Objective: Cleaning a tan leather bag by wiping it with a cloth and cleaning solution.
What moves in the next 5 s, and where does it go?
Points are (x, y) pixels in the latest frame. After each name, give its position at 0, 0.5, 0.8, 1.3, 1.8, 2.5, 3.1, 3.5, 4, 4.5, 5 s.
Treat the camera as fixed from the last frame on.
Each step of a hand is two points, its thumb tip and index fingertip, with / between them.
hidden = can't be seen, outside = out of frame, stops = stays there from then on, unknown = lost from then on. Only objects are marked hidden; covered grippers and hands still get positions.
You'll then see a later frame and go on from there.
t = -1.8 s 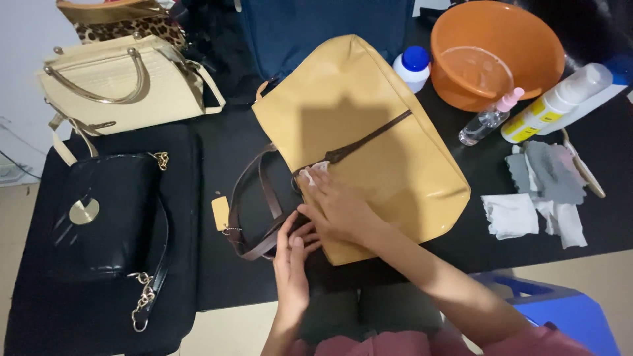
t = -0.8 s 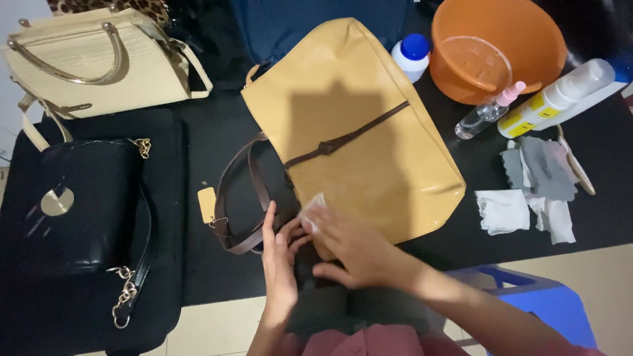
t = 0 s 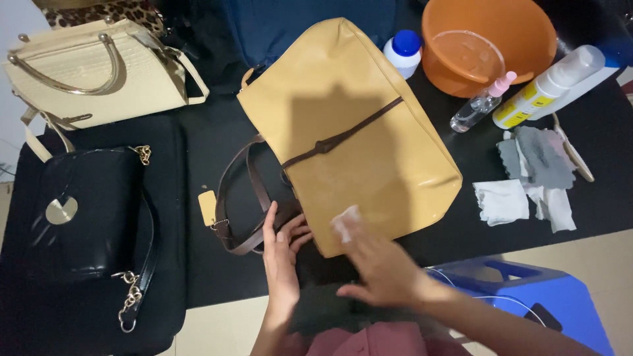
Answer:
small white wiping cloth: (346, 223) (327, 179) (391, 131) (334, 173) (345, 160) (307, 211) (309, 196) (412, 140) (375, 160) (349, 160) (359, 140)
right hand: (334, 290)/(333, 226) (288, 212)/(313, 169) (353, 167)/(373, 135) (312, 209)/(325, 170) (323, 189)/(335, 157) (312, 259)/(294, 220) (304, 247)/(296, 201) (380, 180)/(393, 137) (365, 205)/(360, 163) (337, 195)/(339, 159) (343, 174)/(343, 136)

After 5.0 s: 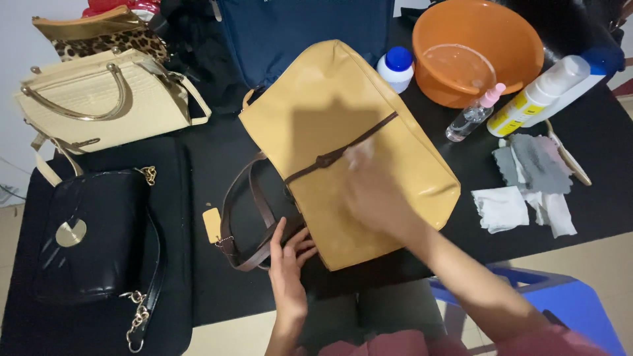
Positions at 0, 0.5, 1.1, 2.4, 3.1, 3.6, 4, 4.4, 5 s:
small white wiping cloth: (359, 154) (387, 146) (437, 162) (366, 190) (347, 191) (344, 174) (357, 155) (375, 162) (367, 210)
left hand: (284, 243)/(280, 219) (285, 243)/(281, 220) (286, 242)/(281, 220) (289, 243)/(284, 219) (292, 248)/(288, 222) (293, 250)/(292, 222) stops
right hand: (345, 188)/(344, 151) (364, 181)/(375, 153) (394, 194)/(418, 159) (367, 219)/(362, 194) (348, 228)/(344, 191) (340, 198)/(334, 175) (351, 193)/(354, 159) (368, 203)/(368, 172) (418, 182)/(380, 192)

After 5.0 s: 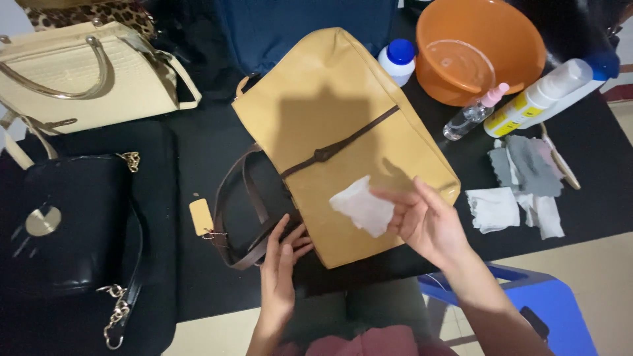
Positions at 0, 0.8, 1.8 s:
small white wiping cloth: (362, 206) (317, 184) (315, 185)
right hand: (415, 179)/(376, 188) (308, 232)/(305, 191) (306, 225)/(301, 190)

